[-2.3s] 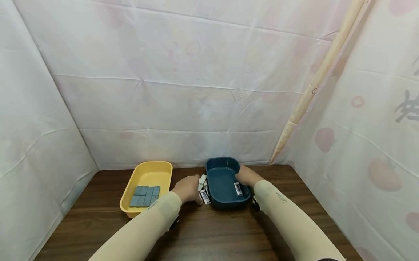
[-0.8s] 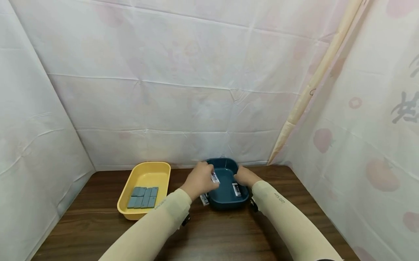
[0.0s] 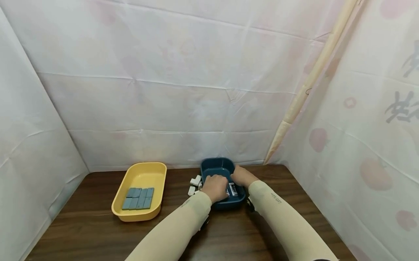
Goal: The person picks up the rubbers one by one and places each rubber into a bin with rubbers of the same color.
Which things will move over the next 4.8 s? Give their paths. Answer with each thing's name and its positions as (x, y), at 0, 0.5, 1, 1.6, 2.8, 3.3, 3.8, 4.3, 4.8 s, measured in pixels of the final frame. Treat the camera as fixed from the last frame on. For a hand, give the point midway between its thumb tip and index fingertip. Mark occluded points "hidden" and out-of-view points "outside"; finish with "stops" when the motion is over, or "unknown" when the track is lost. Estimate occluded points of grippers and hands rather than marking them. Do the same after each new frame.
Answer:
white rubber with printed sleeve: (201, 199) (201, 199) (201, 199) (201, 199) (200, 197) (200, 196) (198, 181) (214, 181) (222, 192)
left hand: (225, 197) (223, 198) (225, 197) (209, 184) (199, 205) (198, 204) (195, 189) (213, 185) (219, 196)

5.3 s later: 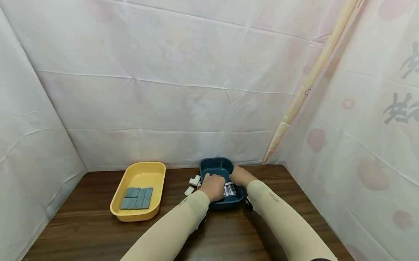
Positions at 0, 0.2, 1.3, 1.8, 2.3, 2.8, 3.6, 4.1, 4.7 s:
small white rubber: (199, 185) (199, 185) (197, 184) (198, 180) (210, 177) (213, 184) (218, 194) stops
left hand: (221, 195) (221, 195) (198, 188) (198, 182) (210, 178) (216, 189) (217, 192) (210, 173) (197, 178)

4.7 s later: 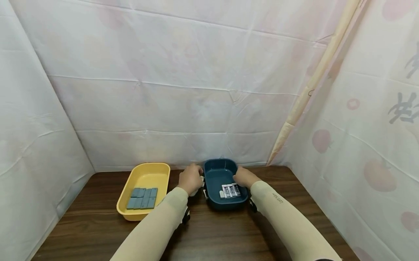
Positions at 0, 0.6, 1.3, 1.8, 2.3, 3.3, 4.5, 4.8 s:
white rubber: hidden hidden (200, 179) (202, 167) (216, 177) hidden (231, 178) (231, 179)
left hand: (201, 179) (198, 188) (199, 184) (201, 171) (214, 178) (219, 189) (228, 191) (218, 180)

